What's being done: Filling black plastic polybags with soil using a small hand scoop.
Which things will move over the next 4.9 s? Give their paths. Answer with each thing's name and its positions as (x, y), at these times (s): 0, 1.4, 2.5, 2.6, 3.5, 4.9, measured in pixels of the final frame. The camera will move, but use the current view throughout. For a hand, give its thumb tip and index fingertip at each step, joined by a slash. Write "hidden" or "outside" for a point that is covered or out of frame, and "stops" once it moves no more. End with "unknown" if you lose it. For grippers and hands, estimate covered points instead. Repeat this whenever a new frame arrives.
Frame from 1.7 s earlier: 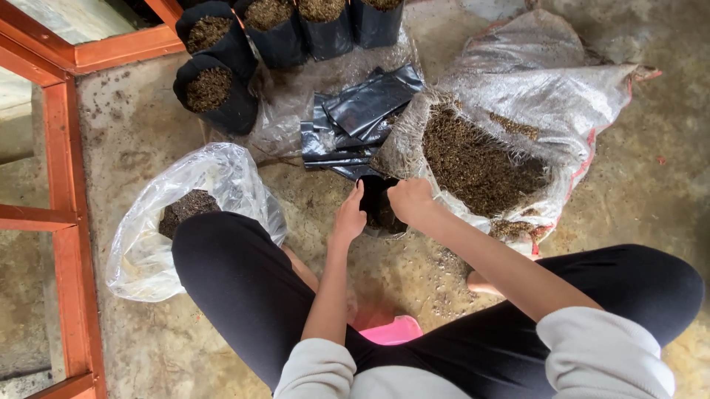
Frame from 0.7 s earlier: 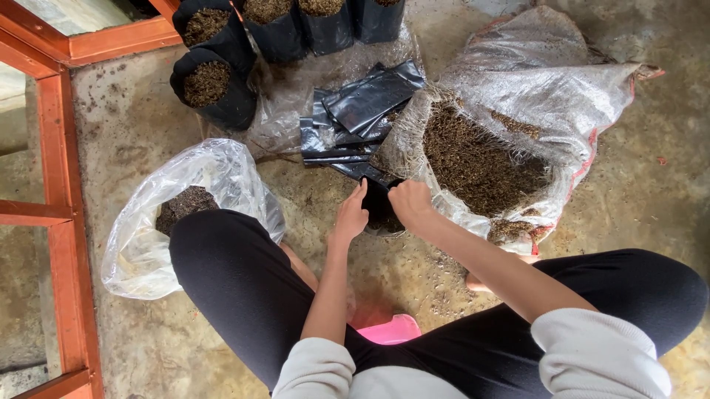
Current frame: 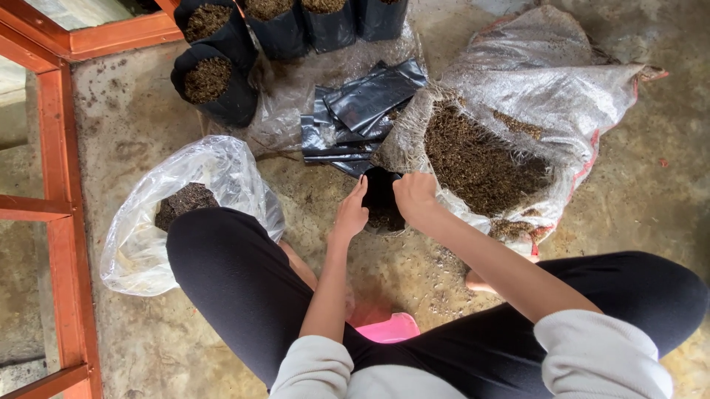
small blue hand scoop: (397, 186) (397, 188) (514, 166) (529, 177) (494, 175) (494, 190)
left hand: (359, 212)/(366, 177) (360, 204)/(364, 173) (432, 166)/(433, 158) (432, 168)/(433, 159) (429, 174)/(434, 165) (420, 157)/(422, 142)
right hand: (413, 195)/(410, 201) (410, 207)/(408, 214) (519, 192)/(532, 193) (532, 199)/(544, 197) (516, 180)/(518, 187) (505, 221)/(517, 219)

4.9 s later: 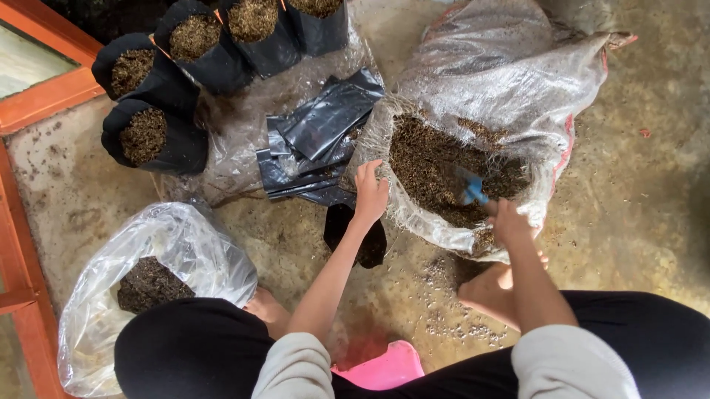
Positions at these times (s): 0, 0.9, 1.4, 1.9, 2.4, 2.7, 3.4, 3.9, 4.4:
small blue hand scoop: (473, 188) (415, 178) (432, 172) (439, 172) (392, 220) (389, 231) (378, 232) (375, 229) (360, 223)
left hand: (383, 178)/(383, 161) (377, 177)/(373, 152) (380, 170)/(374, 151) (378, 155)/(376, 153) (334, 192)/(333, 184) (306, 216)/(320, 196) (330, 218)/(320, 191) (321, 220)/(327, 206) (341, 239)/(333, 219)
right hand: (488, 219)/(501, 215) (421, 207)/(432, 197) (433, 206)/(442, 202) (445, 208)/(454, 200) (402, 262)/(415, 255) (405, 273)/(417, 261) (395, 253)/(410, 261) (395, 234)/(401, 239) (378, 232)/(382, 235)

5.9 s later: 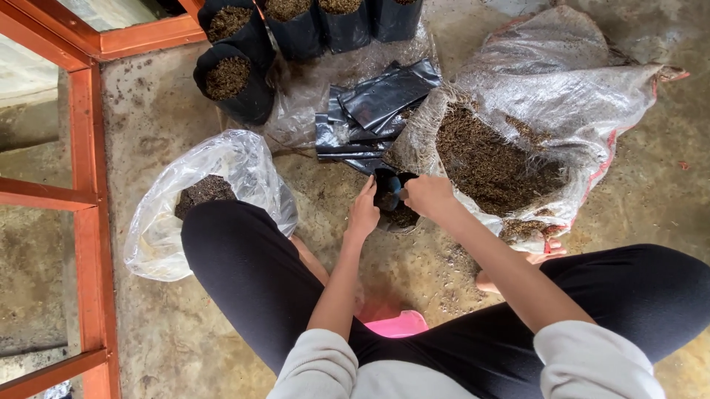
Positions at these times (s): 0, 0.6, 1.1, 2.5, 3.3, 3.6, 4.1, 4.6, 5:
small blue hand scoop: (394, 191) (415, 193) (411, 192) (413, 193) (400, 194) (406, 192) (405, 182) (415, 182) (411, 191)
right hand: (405, 201)/(414, 193) (428, 191)/(435, 199) (413, 201)/(429, 207) (428, 190)/(436, 194) (419, 197)/(422, 206) (429, 192)/(432, 200) (428, 190)/(428, 195) (436, 188)/(438, 192) (432, 203)/(432, 210)

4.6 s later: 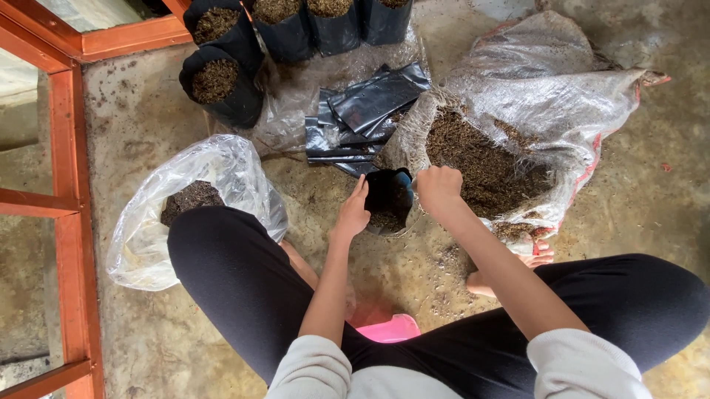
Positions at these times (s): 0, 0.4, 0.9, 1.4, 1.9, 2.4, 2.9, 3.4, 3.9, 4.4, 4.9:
small blue hand scoop: (406, 185) (402, 194) (400, 197) (400, 195) (433, 176) (487, 144) (474, 150) (457, 137) (455, 147) (479, 147) (449, 171)
left hand: (363, 216)/(368, 182) (361, 215)/(366, 182) (363, 214)/(368, 182) (364, 213)/(367, 181) (367, 204)/(366, 182) (394, 185)/(400, 171) (439, 172)/(450, 157) (412, 156)/(416, 138) (413, 155)/(418, 137) (416, 153)/(422, 136) (415, 158)/(419, 141)
right hand: (427, 192)/(429, 195) (423, 206)/(423, 213) (421, 210)/(420, 214) (425, 205)/(423, 210) (462, 192)/(480, 181) (486, 167)/(499, 177) (472, 178)/(486, 180) (472, 163)/(477, 157) (482, 162)/(486, 158) (507, 167)/(509, 166) (482, 188)/(482, 184)

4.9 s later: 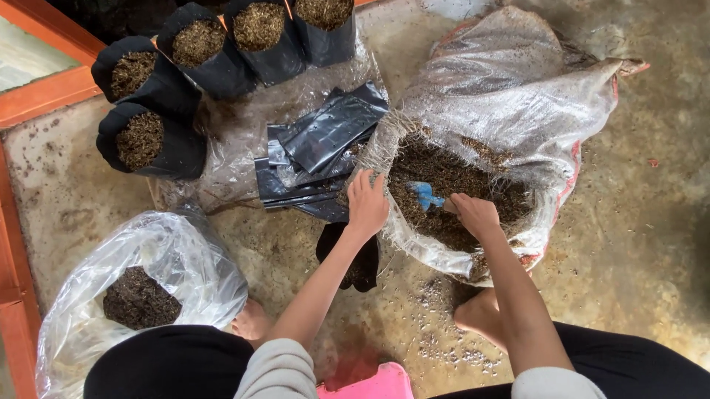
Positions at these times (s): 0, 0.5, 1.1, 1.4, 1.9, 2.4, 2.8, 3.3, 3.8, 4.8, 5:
small blue hand scoop: (424, 196) (417, 205) (440, 193) (448, 197) (451, 196) (444, 199) (446, 196) (437, 197) (394, 243) (372, 247) (370, 249)
left hand: (381, 198)/(382, 177) (383, 195)/(383, 177) (383, 197)/(382, 177) (387, 198)/(387, 177) (393, 200)/(393, 178) (393, 201)/(393, 180) (389, 196)/(389, 177) (355, 201)/(352, 178) (291, 245)/(303, 222) (307, 249)/(325, 229) (325, 251)/(331, 241)
right hand: (460, 211)/(460, 207) (433, 233)/(437, 222) (452, 223)/(460, 210) (458, 227)/(466, 219) (461, 230)/(470, 221) (453, 230)/(460, 223) (456, 229)/(464, 221) (448, 231)/(459, 216) (425, 270)/(429, 256) (398, 254)/(402, 248) (388, 257)/(394, 249)

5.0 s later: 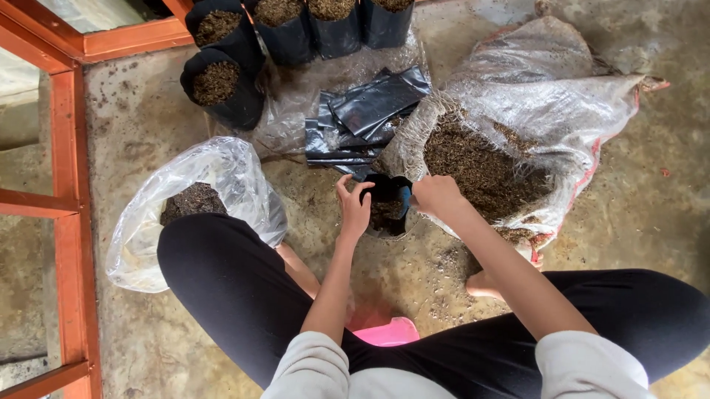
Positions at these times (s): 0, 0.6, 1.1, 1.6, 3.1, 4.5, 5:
small blue hand scoop: (405, 198) (401, 199) (396, 199) (384, 200) (384, 182) (395, 189) (383, 189)
left hand: (367, 192)/(373, 185) (362, 213)/(367, 182) (360, 213)/(365, 181) (360, 206)/(367, 179) (364, 206)/(368, 183) (364, 207)/(366, 181) (360, 212)/(365, 182)
right hand: (420, 207)/(426, 201) (415, 199)/(422, 206) (408, 199)/(413, 209) (396, 204)/(394, 213) (407, 202)/(407, 212) (387, 176)/(405, 170) (371, 189)/(383, 177)

